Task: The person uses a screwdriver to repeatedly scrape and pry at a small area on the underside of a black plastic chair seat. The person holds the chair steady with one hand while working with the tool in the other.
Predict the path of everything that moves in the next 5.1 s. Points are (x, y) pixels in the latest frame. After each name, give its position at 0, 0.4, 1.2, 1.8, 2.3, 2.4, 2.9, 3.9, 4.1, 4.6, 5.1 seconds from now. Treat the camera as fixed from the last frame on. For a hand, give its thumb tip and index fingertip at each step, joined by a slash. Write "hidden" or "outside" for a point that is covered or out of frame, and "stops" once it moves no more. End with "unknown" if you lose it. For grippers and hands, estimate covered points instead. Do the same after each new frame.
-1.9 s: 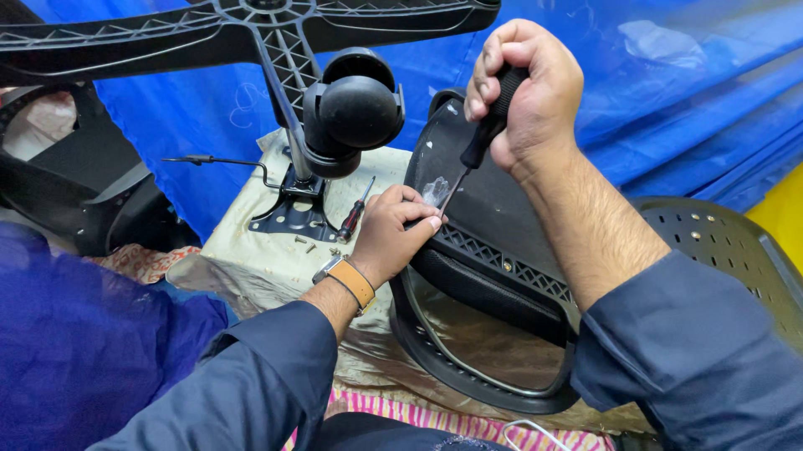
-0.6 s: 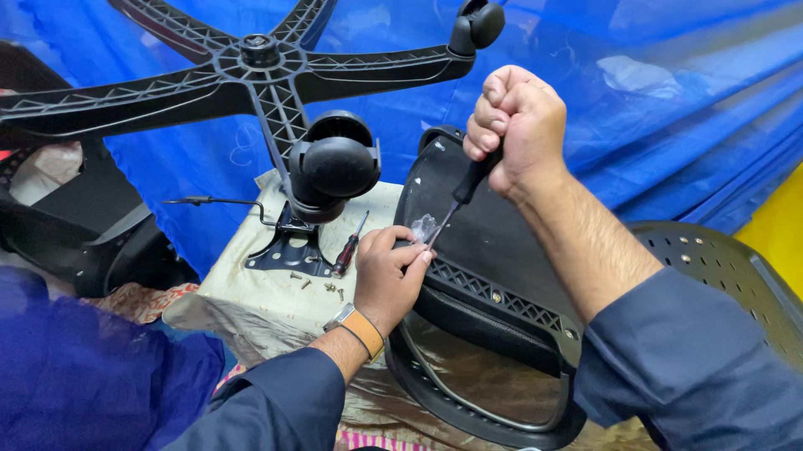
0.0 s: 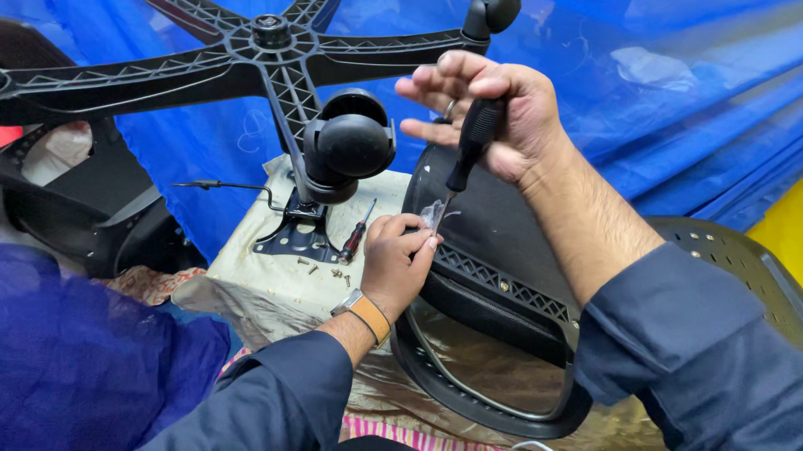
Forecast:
black-handled screwdriver: (468, 158) (471, 164) (440, 157) (450, 157) (450, 160) (457, 158) (462, 162) (449, 157) (461, 162) (512, 195) (488, 197)
right hand: (476, 84)/(468, 86) (495, 75)/(487, 111) (444, 67)/(436, 91) (451, 67)/(449, 91) (459, 77)/(447, 113) (466, 75)/(461, 120) (467, 67)/(474, 105) (448, 74)/(451, 101) (475, 71)/(480, 104) (573, 138)/(552, 160) (524, 132)/(520, 162)

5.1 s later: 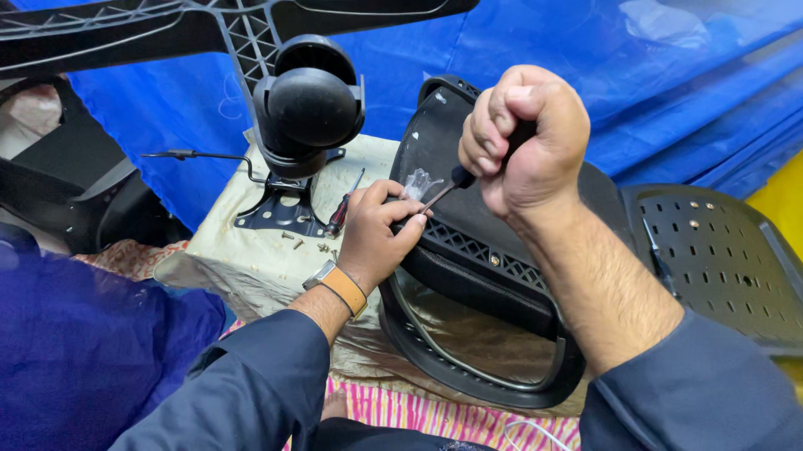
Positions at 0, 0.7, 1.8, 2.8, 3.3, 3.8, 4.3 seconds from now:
black-handled screwdriver: (477, 169) (467, 140) (476, 146) (447, 122) (447, 125) (444, 125) (436, 123)
left hand: (420, 220)/(423, 212) (420, 225)/(421, 209) (426, 237)/(418, 209) (421, 215)/(417, 209) stops
right hand: (520, 92)/(514, 129) (502, 41)/(505, 92) (494, 47)/(501, 85) outside/(480, 57) (459, 15)/(473, 65) (452, 13)/(470, 61) (437, 14)/(448, 55)

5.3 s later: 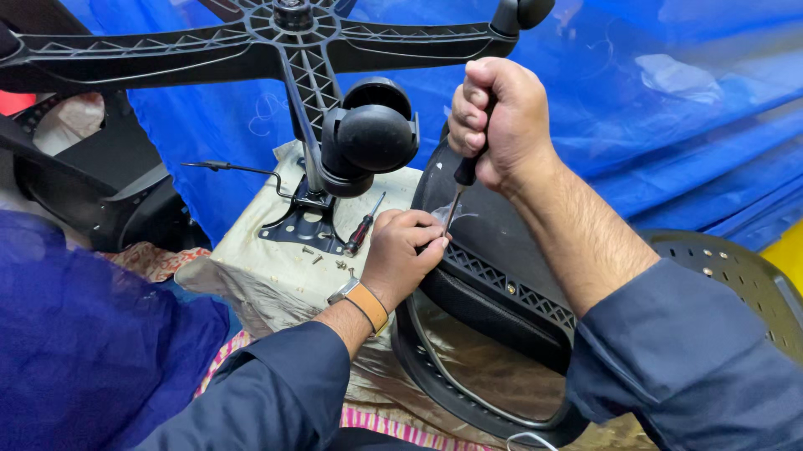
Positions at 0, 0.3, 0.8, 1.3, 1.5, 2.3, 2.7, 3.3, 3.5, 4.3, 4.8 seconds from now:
black-handled screwdriver: (469, 163) (483, 166) (492, 165) (478, 157) (475, 159) (482, 164) (477, 159) (484, 166) (480, 165) (489, 169) (474, 167)
left hand: (441, 240)/(443, 237) (441, 240)/(444, 237) (425, 239)/(440, 231) (445, 240)/(442, 236) (446, 240)/(444, 237) (444, 240)/(444, 239) stops
right hand: (472, 64)/(487, 102) (505, 65)/(507, 99) (537, 63)/(531, 111) (503, 69)/(482, 73) (494, 73)/(507, 97) (514, 68)/(506, 87) (495, 78)/(475, 69) (517, 73)/(507, 106) (519, 73)/(502, 99) (527, 75)/(516, 106) (487, 81)/(479, 89)

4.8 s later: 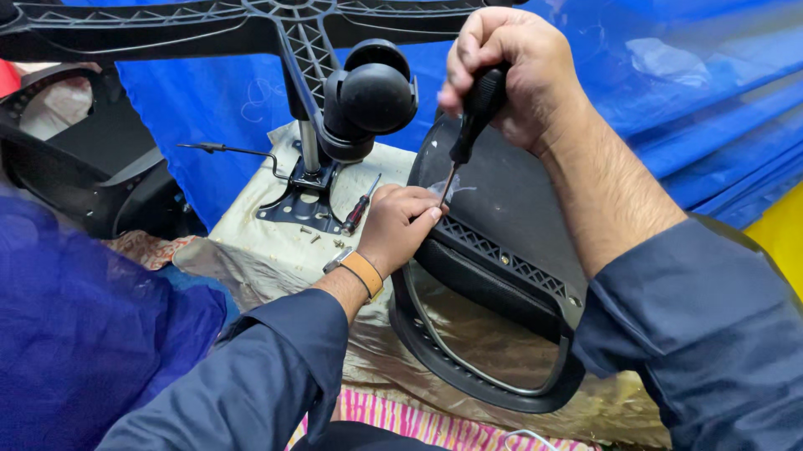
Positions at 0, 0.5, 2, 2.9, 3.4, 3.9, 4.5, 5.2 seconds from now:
right hand: (482, 47)/(474, 55) (493, 39)/(492, 58) (511, 46)/(500, 68) (494, 38)/(497, 66) (484, 39)/(478, 33) (477, 42)/(483, 67) (485, 50)/(474, 25) (518, 47)/(504, 65)

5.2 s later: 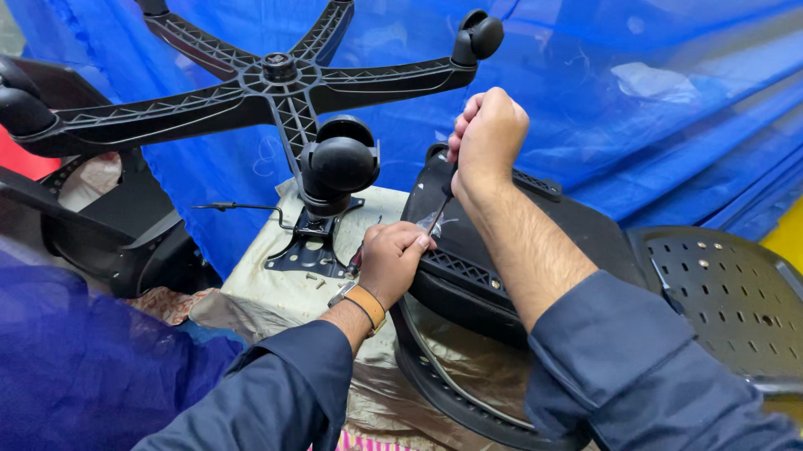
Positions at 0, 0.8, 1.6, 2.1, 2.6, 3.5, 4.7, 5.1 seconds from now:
black-handled screwdriver: (453, 178) (447, 174) (432, 174) (433, 169) (439, 173) (440, 173) (436, 170) (443, 169)
right hand: (480, 98)/(468, 115) (452, 100)/(458, 123) (426, 104)/(412, 111) (432, 92)/(437, 102) (440, 102)/(417, 105) (446, 95)/(454, 125) (437, 96)/(425, 109) (454, 93)/(452, 111)

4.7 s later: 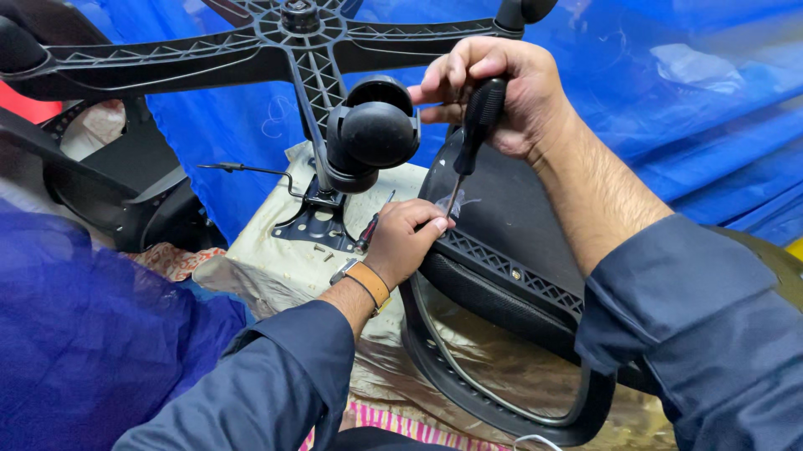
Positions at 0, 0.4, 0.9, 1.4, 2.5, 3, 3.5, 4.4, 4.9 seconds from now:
black-handled screwdriver: (470, 149) (478, 148) (468, 153) (489, 153) (485, 152) (477, 151) (471, 145) (476, 149) (480, 152)
right hand: (483, 62)/(467, 77) (500, 61)/(497, 82) (477, 68)/(462, 78) (523, 68)/(528, 91) (505, 73)/(493, 79) (512, 47)/(525, 91) (490, 41)/(486, 72) (501, 56)/(496, 91) (503, 67)/(493, 71)

